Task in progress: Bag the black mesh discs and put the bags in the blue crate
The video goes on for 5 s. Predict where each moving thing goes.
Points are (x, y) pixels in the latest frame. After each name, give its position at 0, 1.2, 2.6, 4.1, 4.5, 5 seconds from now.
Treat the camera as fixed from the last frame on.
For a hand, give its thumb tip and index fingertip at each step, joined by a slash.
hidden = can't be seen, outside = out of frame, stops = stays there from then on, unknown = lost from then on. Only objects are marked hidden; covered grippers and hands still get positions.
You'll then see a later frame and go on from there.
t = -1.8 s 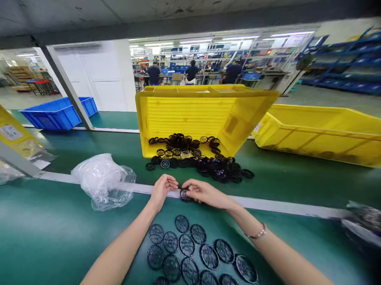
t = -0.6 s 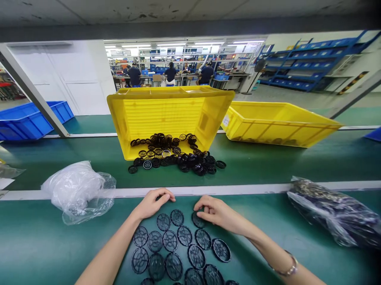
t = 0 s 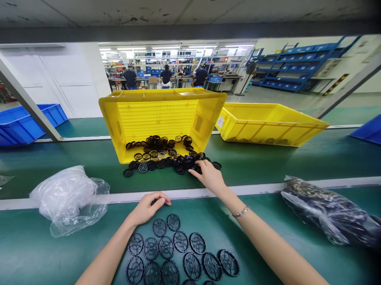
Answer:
black mesh disc: hidden hidden (216, 175) (218, 227) stops
black mesh disc: hidden hidden hidden (244, 236) (273, 270) (273, 270)
black mesh disc: hidden hidden hidden (221, 164) (221, 163) (234, 219)
right hand: (189, 169)/(196, 163) (191, 175)/(193, 167) (216, 173)/(214, 178) (224, 223)/(219, 221) (219, 166)/(215, 163) (221, 214)/(215, 209)

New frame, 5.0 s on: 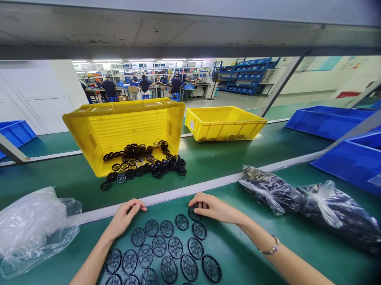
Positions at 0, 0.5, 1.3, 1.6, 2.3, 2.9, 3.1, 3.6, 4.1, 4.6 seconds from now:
black mesh disc: (195, 212) (198, 231) stops
black mesh disc: hidden (182, 168) (192, 222) stops
black mesh disc: hidden hidden (182, 172) (182, 172) (217, 235) stops
black mesh disc: hidden hidden hidden hidden hidden (187, 166) (190, 188) (196, 210) stops
black mesh disc: hidden hidden hidden hidden hidden hidden hidden hidden (196, 176) (200, 215)
right hand: (192, 210)/(189, 207) (181, 172)/(182, 167) (190, 201)/(191, 205) (181, 172)/(182, 170) (192, 192)/(191, 193) (186, 171)/(187, 162) (192, 194)/(185, 181) (190, 172)/(191, 165) (198, 179)/(195, 173) (206, 201)/(203, 202)

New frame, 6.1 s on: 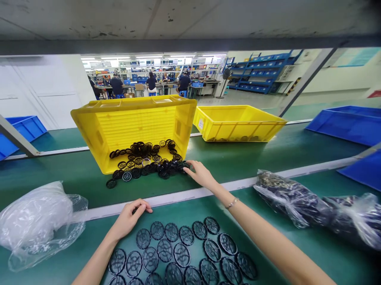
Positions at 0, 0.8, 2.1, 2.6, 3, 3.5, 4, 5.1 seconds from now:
black mesh disc: (186, 165) (180, 238) stops
black mesh disc: hidden hidden (181, 166) (187, 200) (196, 235) stops
black mesh disc: hidden hidden hidden (187, 162) (187, 162) (192, 181) (192, 219) (192, 219)
right hand: (184, 169)/(185, 163) (186, 191)/(184, 191) (181, 170)/(180, 166) (185, 197)/(182, 195) (187, 175)/(186, 172) (188, 175)/(187, 175) (179, 182)/(182, 179) (168, 179)/(169, 177)

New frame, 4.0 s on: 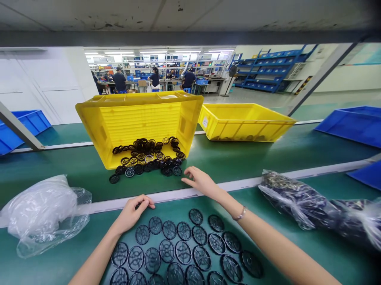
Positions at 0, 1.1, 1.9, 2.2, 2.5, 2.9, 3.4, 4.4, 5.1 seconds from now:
black mesh disc: hidden (173, 173) (168, 219) stops
black mesh disc: hidden hidden (169, 173) (169, 173) (163, 192) (155, 208) (146, 224) stops
black mesh disc: hidden hidden hidden hidden hidden (162, 170) (162, 171) (125, 227) (125, 227)
black mesh disc: hidden hidden hidden hidden hidden hidden hidden (151, 179) (139, 232)
left hand: (150, 200)/(153, 206) (150, 199)/(153, 207) (150, 200)/(154, 206) (149, 200)/(154, 207) (149, 199)/(153, 206) (138, 191)/(144, 195) (139, 191)/(145, 196) (135, 189)/(141, 192) (148, 209)/(158, 213)
right hand: (183, 180)/(186, 177) (171, 177)/(173, 174) (173, 206)/(173, 208) (168, 175)/(171, 173) (165, 190)/(164, 189) (160, 210)/(158, 204) (163, 176)/(163, 168) (158, 179)/(158, 174) (165, 169)/(167, 164)

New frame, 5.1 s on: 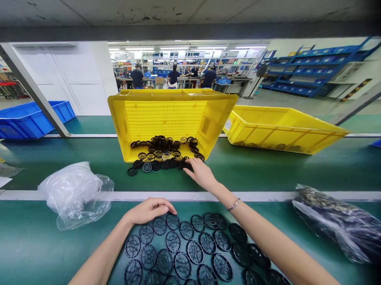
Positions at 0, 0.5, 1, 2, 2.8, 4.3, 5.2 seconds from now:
black mesh disc: (187, 165) (183, 175) (177, 221) (177, 221) hidden hidden hidden
black mesh disc: hidden hidden hidden (167, 165) (152, 209) (145, 223) (145, 223)
black mesh disc: hidden hidden hidden hidden hidden (173, 168) (170, 213)
left hand: (169, 206)/(176, 211) (168, 203)/(174, 209) (161, 193)/(168, 196) (146, 177)/(153, 181) (136, 173)/(143, 176) stops
right hand: (184, 168)/(185, 163) (182, 173)/(182, 169) (175, 187)/(174, 189) (166, 174)/(164, 170) (153, 219)/(154, 208) (168, 171)/(173, 169) (166, 169)/(164, 168)

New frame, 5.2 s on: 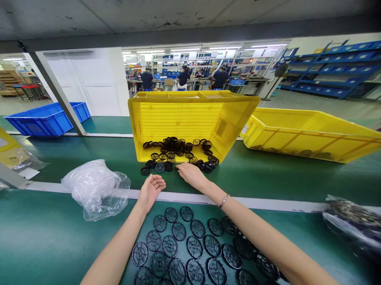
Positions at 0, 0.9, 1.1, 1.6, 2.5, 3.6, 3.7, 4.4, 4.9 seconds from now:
black mesh disc: hidden (190, 167) (195, 177) (220, 219) (220, 219) (220, 219) (220, 219) hidden hidden
black mesh disc: hidden hidden hidden (198, 166) (205, 217) (205, 217) (205, 217) (205, 217) hidden
black mesh disc: hidden hidden hidden hidden (190, 166) (190, 197) (193, 207) (193, 210) hidden
black mesh disc: hidden hidden hidden hidden hidden hidden (169, 167) (168, 167) (314, 255)
right hand: (179, 170)/(177, 169) (187, 168)/(184, 164) (193, 175)/(189, 172) (195, 169)/(194, 166) (193, 194)/(190, 192) (191, 193)/(186, 192) (195, 203)/(190, 203) (171, 166)/(174, 168) (314, 245)/(292, 238)

